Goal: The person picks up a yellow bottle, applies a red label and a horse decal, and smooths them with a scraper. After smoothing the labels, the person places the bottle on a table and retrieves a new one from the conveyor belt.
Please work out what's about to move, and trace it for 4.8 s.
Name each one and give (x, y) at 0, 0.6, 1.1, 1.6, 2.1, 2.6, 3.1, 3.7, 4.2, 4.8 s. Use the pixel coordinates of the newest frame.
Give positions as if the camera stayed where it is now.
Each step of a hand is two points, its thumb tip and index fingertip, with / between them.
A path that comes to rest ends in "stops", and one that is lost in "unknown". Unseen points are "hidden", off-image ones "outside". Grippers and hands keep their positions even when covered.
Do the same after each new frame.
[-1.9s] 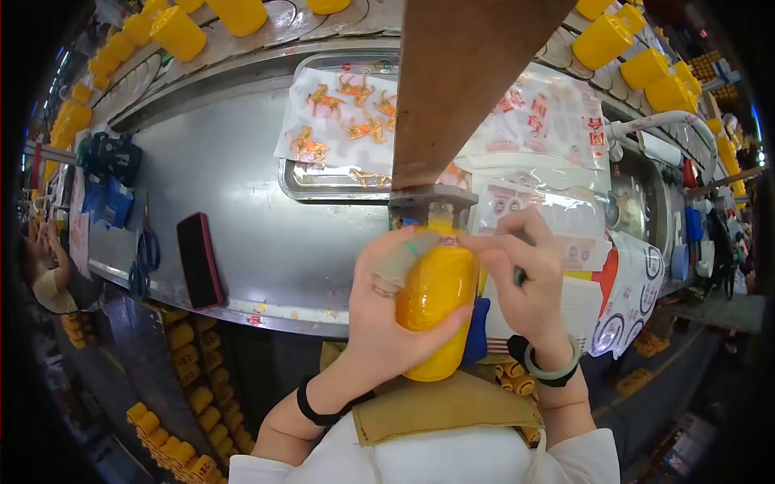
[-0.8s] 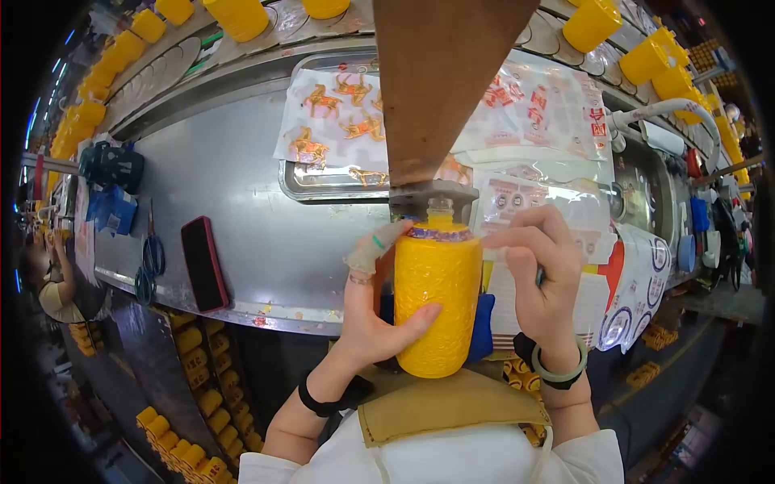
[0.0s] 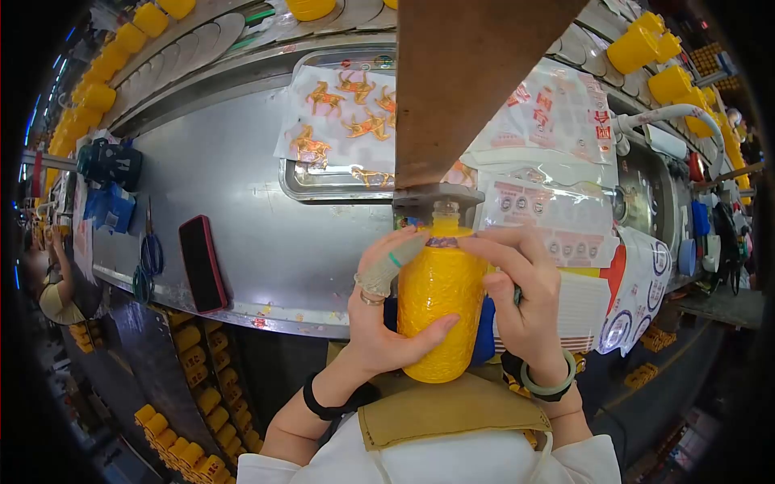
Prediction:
small green scraper: (517, 294) (518, 291) (519, 291) (524, 294) (529, 297) (475, 357) (470, 388) (473, 357) (477, 381) (506, 352)
left hand: (449, 314)/(418, 243) (450, 313)/(424, 243) (451, 312)/(425, 241) (429, 289)/(398, 221) (425, 269)/(447, 231) (345, 234)/(411, 213) (388, 244)/(425, 216) (399, 294)/(429, 232) (377, 251)/(413, 216) (400, 295)/(431, 227)

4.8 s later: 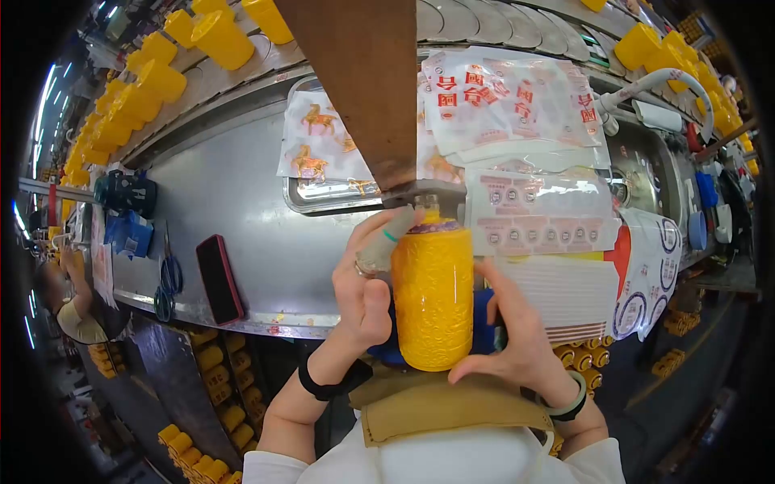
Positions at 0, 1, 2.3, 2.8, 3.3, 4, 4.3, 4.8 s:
small green scraper: (499, 336) (504, 322) hidden (461, 380) (463, 371) (466, 360) (466, 364) (467, 372)
left hand: (376, 276)/(409, 219) (392, 237)/(403, 201) (342, 222)/(392, 212) (362, 225)/(400, 213) (365, 219)/(395, 210) (370, 222)/(403, 213) (374, 219)/(403, 206) (354, 228)/(397, 213)
right hand: (449, 371)/(485, 263) (450, 361)/(482, 257) (469, 339)/(461, 285) (470, 350)/(470, 291) (469, 338)/(473, 281) (466, 345)/(472, 283) (461, 342)/(478, 271) (476, 349)/(475, 287)

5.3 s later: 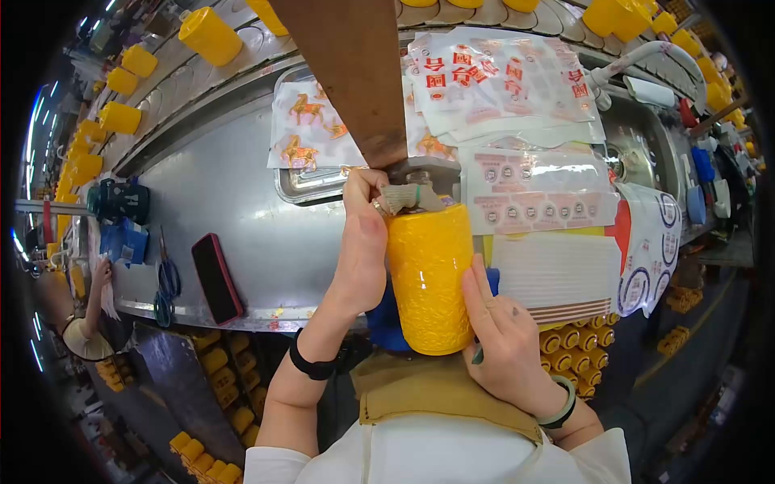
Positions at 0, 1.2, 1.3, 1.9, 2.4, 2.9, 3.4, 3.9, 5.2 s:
small green scraper: (477, 353) (546, 314) (544, 321) (519, 378) (509, 354) (508, 350) (507, 351) (508, 351) (524, 345)
thin gold stripe decal: hidden (561, 313) (556, 310) (463, 366) (453, 350) (451, 346) (445, 350) (450, 350) (462, 346)
left hand: (356, 207)/(392, 192) (457, 336)/(393, 280) (460, 334)/(397, 273) (453, 336)/(393, 281) (435, 351)/(397, 294) unknown
right hand: (482, 332)/(471, 272) (527, 310)/(534, 304) (541, 308)/(545, 305) (477, 367)/(481, 362) (467, 349)/(473, 346) (466, 347)/(474, 343) (464, 347)/(474, 343) (465, 346)/(476, 343) (484, 342)/(490, 339)

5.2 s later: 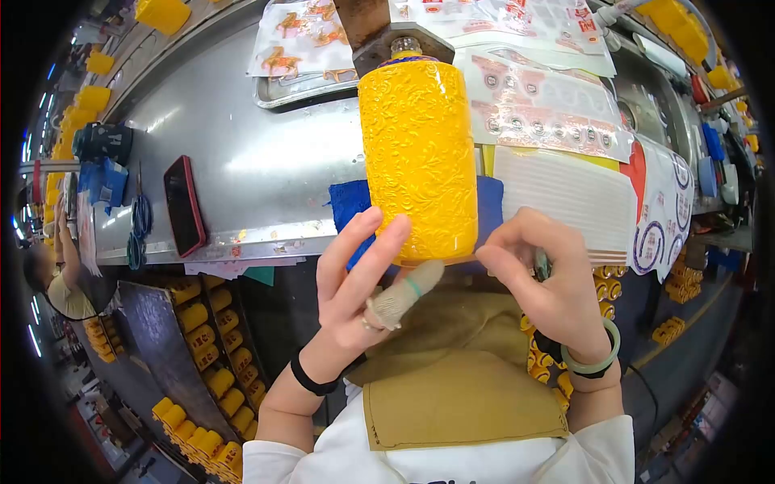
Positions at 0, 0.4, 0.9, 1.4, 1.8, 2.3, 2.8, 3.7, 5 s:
thin gold stripe decal: (458, 261) (445, 262) (438, 263) (451, 262) (446, 263) (432, 263) (458, 257) (459, 258) (448, 262)
left hand: (412, 262)/(427, 259) (405, 262)/(386, 232) (403, 254)/(386, 224) (410, 265)/(415, 249) (396, 256)/(405, 250) (396, 249)/(373, 221) (416, 266)/(436, 258) (421, 261)/(430, 247) (411, 257)/(419, 243)

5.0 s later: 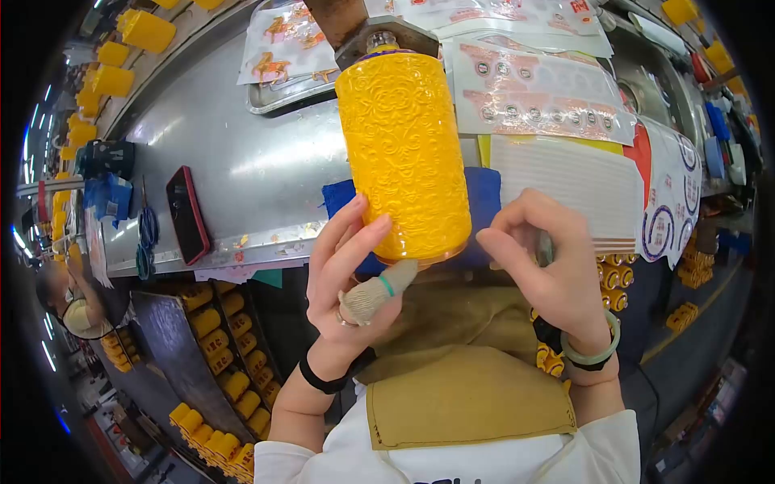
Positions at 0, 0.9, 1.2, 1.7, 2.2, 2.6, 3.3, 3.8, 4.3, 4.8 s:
small green scraper: (545, 248) (484, 275) (473, 280) (467, 258) (463, 256) (468, 256) (470, 257) (554, 248) (526, 256) (523, 252)
thin gold stripe decal: (441, 259) (443, 257) (437, 260) (437, 260) (437, 260) (434, 260) (447, 255) (450, 257) (455, 253) (459, 250)
left hand: (405, 255)/(409, 241) (431, 265)/(416, 252) (429, 264)/(420, 268) (416, 270)/(424, 259) (410, 271)/(413, 250) (405, 268)/(416, 253) (415, 266)/(429, 260) (414, 264)/(422, 255) (442, 252)/(454, 248) (427, 266)/(443, 255)
right hand: (486, 243)/(499, 242) (491, 253)/(486, 242) (478, 255)/(482, 243) (451, 262)/(473, 240) (460, 258)/(476, 238) (451, 260)/(472, 243) (481, 250)/(489, 238) (562, 205)/(567, 209) (537, 213)/(544, 213) (531, 208)/(538, 208)

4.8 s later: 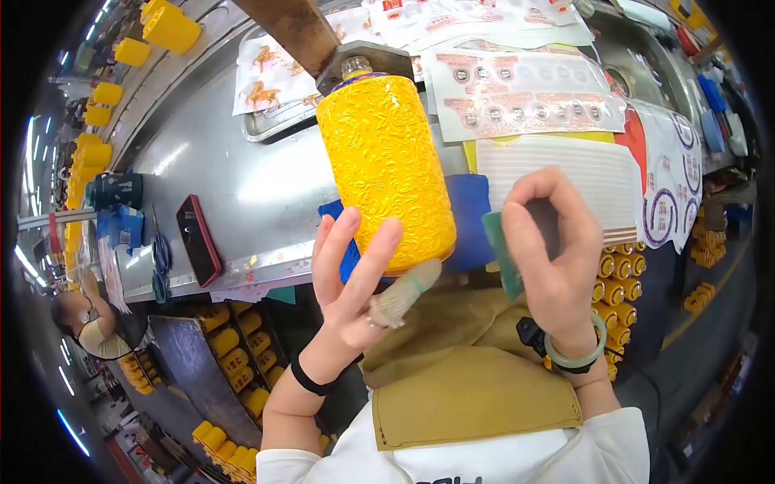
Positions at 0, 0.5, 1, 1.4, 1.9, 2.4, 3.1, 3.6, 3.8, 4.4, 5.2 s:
small green scraper: (501, 254) (543, 246) (561, 207) (537, 224) (529, 259) (553, 231) (569, 179) hidden hidden hidden hidden
thin gold stripe decal: (446, 257) (420, 267) (414, 271) (423, 267) (433, 264) (417, 269) (416, 270) hidden hidden hidden hidden
left hand: (417, 274)/(428, 263) (390, 266)/(361, 246) (407, 250)/(341, 196) (405, 262)/(348, 201) (408, 273)/(404, 269) (387, 253)/(341, 229) (432, 257)/(339, 167) (431, 254)/(337, 165) (418, 251)/(331, 164) (429, 253)/(331, 160) (430, 253)/(329, 153)
right hand: (507, 211)/(513, 210) (549, 203)/(553, 205) (526, 214)/(523, 192) (520, 205)/(496, 189) (499, 237)/(485, 219) (527, 210)/(515, 191) (550, 173)/(543, 147) (620, 79)/(611, 75) (612, 84)/(608, 81) (610, 70)/(617, 68) (602, 69)/(613, 71)

